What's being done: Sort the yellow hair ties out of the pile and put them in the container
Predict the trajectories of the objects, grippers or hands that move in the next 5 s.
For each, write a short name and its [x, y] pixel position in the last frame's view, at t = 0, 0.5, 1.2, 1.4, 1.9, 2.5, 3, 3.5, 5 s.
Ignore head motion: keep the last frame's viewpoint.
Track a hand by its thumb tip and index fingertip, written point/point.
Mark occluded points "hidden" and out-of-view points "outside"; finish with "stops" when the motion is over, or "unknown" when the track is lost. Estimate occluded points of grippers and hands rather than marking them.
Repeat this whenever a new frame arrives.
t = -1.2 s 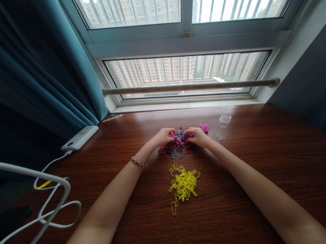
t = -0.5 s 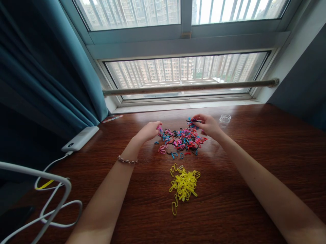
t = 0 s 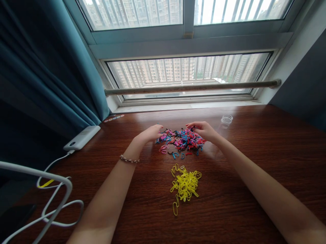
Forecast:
pile of multicolored hair ties: [183, 140] [182, 139] [177, 139] [178, 137] [180, 146] [178, 138] [180, 140] stops
clear plastic container: [225, 127] [225, 127] [225, 127] [225, 127] [225, 127] [225, 127] [225, 127] [225, 127] [222, 133]
left hand: [163, 134]/[164, 128] [173, 145]/[174, 132] [175, 135]/[175, 130] [177, 129]/[180, 132] [167, 140]/[165, 130] [176, 142]/[176, 134] [162, 163]/[166, 154] [181, 162]/[181, 162] [191, 197]/[182, 173]
right hand: [194, 130]/[186, 128] [188, 143]/[189, 145] [180, 144]/[178, 136] [174, 154]/[169, 147] [190, 141]/[184, 137] [180, 142]/[176, 132] [206, 164]/[199, 160] [189, 165]/[187, 165] [219, 143]/[221, 130]

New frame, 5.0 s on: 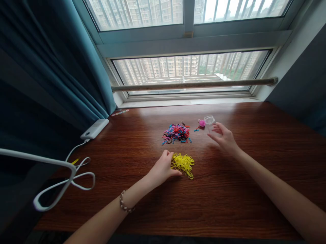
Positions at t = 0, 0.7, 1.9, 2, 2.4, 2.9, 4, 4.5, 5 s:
clear plastic container: [211, 127] [203, 157] [203, 161] [202, 161] [202, 161] [202, 154] [157, 155] [165, 156] [167, 159]
small bunch of yellow hair ties: hidden [184, 156] [190, 157] [191, 157] [193, 158] [204, 156] [152, 160] [156, 162] hidden
left hand: [183, 175]/[177, 158] [182, 157]/[185, 156] [187, 155]/[188, 155] [188, 156]/[187, 155] [190, 156]/[189, 157] [186, 147]/[188, 143] [160, 159]/[158, 149] [164, 161]/[164, 152] [167, 164]/[169, 155]
right hand: [209, 135]/[212, 125] [208, 166]/[205, 151] [206, 170]/[202, 157] [205, 170]/[202, 157] [204, 170]/[201, 157] [207, 165]/[206, 152] [175, 174]/[176, 155] [186, 162]/[183, 161] [178, 157]/[179, 155]

